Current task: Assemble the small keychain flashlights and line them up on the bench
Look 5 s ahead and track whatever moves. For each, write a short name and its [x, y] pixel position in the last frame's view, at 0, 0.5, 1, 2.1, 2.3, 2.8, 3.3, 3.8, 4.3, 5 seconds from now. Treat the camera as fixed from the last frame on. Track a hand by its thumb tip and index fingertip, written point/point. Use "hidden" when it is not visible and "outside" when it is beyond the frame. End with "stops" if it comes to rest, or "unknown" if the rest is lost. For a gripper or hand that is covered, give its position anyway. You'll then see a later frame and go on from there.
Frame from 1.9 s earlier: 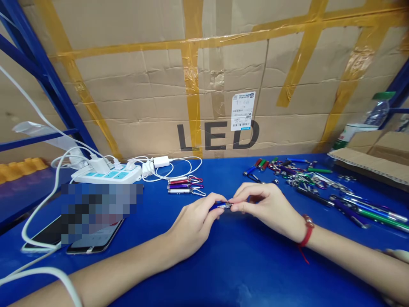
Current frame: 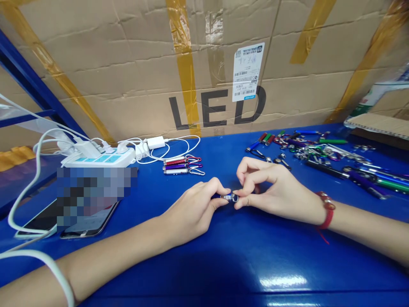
blue keychain flashlight body: [225, 197] [217, 190] [228, 199] [223, 194] [225, 197] [224, 197] [216, 191] [214, 187] stops
silver end cap with key ring: [235, 198] [231, 189] [239, 199] [232, 195] [234, 198] [234, 197] [230, 187] hidden hidden hidden
left hand: [223, 198]/[226, 202] [221, 190]/[224, 192] [228, 200]/[246, 196] [225, 195]/[241, 197] [225, 199]/[239, 201] [224, 199]/[228, 204] [222, 191]/[223, 194] [219, 187]/[224, 174] [223, 186]/[226, 180] [222, 191]/[230, 183]
right hand: [231, 203]/[243, 204] [226, 192]/[238, 196] [235, 211]/[251, 197] [239, 189]/[243, 203] [240, 192]/[243, 204] [227, 203]/[248, 206] [228, 192]/[240, 195] [228, 181]/[239, 187] [264, 145]/[267, 149] [260, 160]/[260, 165]

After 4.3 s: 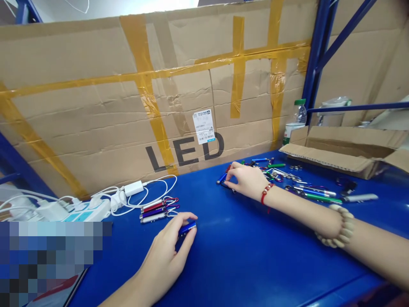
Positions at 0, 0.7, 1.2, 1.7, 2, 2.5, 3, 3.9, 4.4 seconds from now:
silver end cap with key ring: hidden hidden hidden [199, 228] [199, 228] [202, 225] [205, 218] [202, 217] [202, 220]
left hand: [194, 227]/[198, 220] [193, 233]/[201, 223] [193, 233]/[201, 225] [194, 233]/[201, 229] [195, 233]/[201, 227] stops
right hand: [226, 180]/[230, 182] [227, 193]/[228, 198] [224, 196]/[223, 196] [204, 230]/[197, 231] [205, 230]/[198, 233] [204, 228]/[200, 226] [208, 219]/[203, 218] [203, 221]/[200, 217] [202, 223]/[200, 219]

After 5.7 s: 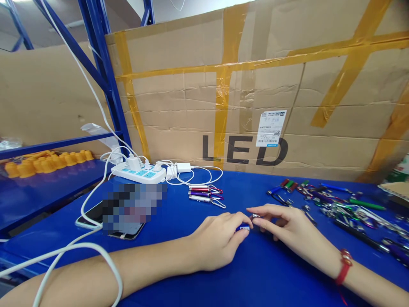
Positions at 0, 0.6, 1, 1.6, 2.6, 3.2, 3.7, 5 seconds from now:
blue keychain flashlight body: [242, 228] [242, 226] [227, 209] [231, 216] [234, 220] [235, 222] [235, 223] [237, 226]
silver end cap with key ring: [254, 217] [255, 220] [246, 223] [246, 223] [246, 223] [246, 223] [253, 235] [260, 233]
left hand: [246, 229]/[254, 230] [244, 227]/[249, 227] [232, 207]/[236, 206] [239, 215]/[243, 216] [244, 220]/[247, 220] [243, 223]/[248, 221] [243, 223]/[248, 221] [244, 226]/[250, 224]
right hand: [252, 218]/[245, 213] [253, 219]/[255, 222] [252, 220]/[245, 206] [252, 241]/[237, 232] [254, 232]/[238, 221] [255, 237]/[238, 230] [254, 239]/[243, 236] [252, 241]/[256, 233]

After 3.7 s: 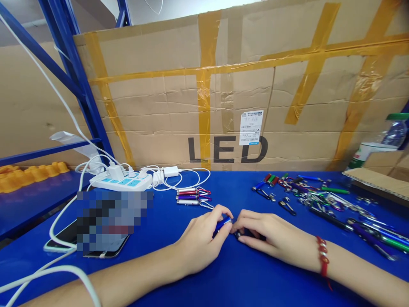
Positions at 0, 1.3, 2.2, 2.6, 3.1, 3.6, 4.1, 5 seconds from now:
blue keychain flashlight body: [222, 223] [224, 226] [225, 227] [225, 227] [223, 225] [222, 218] [225, 221] [229, 229]
silver end cap with key ring: [238, 235] [243, 231] [242, 229] [240, 221] [245, 217] [246, 215] [243, 223] [242, 232]
left hand: [229, 223]/[235, 221] [231, 226]/[236, 223] [232, 226]/[236, 223] [232, 228]/[237, 223] [231, 225]/[235, 221] [229, 221]/[231, 214] [233, 225]/[235, 217] [235, 232]/[241, 227]
right hand: [241, 237]/[231, 236] [239, 240]/[243, 231] [238, 237]/[241, 230] [238, 226]/[240, 221] [239, 219]/[248, 217] [237, 218]/[250, 214] [238, 226]/[244, 222] [242, 239]/[247, 233]

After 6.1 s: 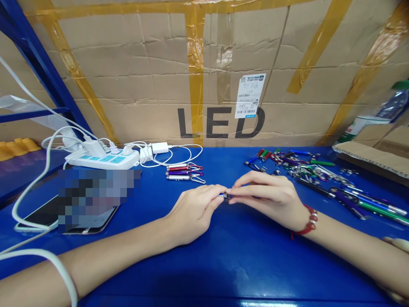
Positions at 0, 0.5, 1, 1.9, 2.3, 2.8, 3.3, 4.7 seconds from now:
blue keychain flashlight body: [222, 195] [221, 201] [221, 200] [219, 195] [220, 197] [227, 206] [226, 201] [212, 188]
silver end cap with key ring: [228, 197] [231, 202] [231, 200] [230, 195] [231, 196] [232, 206] [230, 199] [223, 185]
left hand: [222, 196]/[231, 199] [224, 202]/[228, 205] [222, 201]/[227, 204] [223, 197]/[231, 195] [221, 200]/[225, 199] [222, 204]/[223, 218] [221, 201]/[227, 211] [217, 188]/[226, 183]
right hand: [235, 199]/[226, 195] [238, 199]/[233, 209] [230, 199]/[231, 204] [229, 199]/[237, 203] [229, 198]/[236, 204] [228, 210]/[238, 214] [224, 203]/[247, 209] [227, 193]/[226, 185]

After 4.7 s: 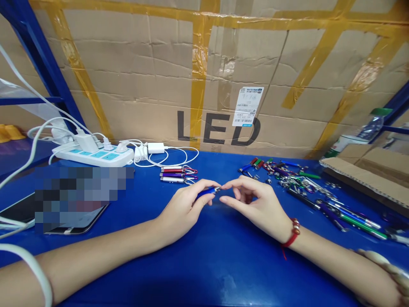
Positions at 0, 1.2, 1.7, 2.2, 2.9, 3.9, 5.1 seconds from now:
silver end cap with key ring: [217, 190] [216, 190] [218, 190] [219, 191] [218, 187] [204, 180] [211, 184]
blue carabiner clip: hidden hidden hidden hidden hidden [217, 207] [224, 189]
left hand: [212, 193]/[221, 188] [214, 194]/[215, 186] [217, 195]/[218, 187] [216, 195]/[220, 188] [216, 189]/[219, 183] [215, 192]/[203, 198] [214, 188]/[211, 204]
right hand: [221, 199]/[220, 190] [245, 176]/[246, 169] [303, 172]/[308, 171] [301, 164]/[307, 160] [247, 166]/[239, 157] [217, 213]/[212, 209] [226, 193]/[222, 198]

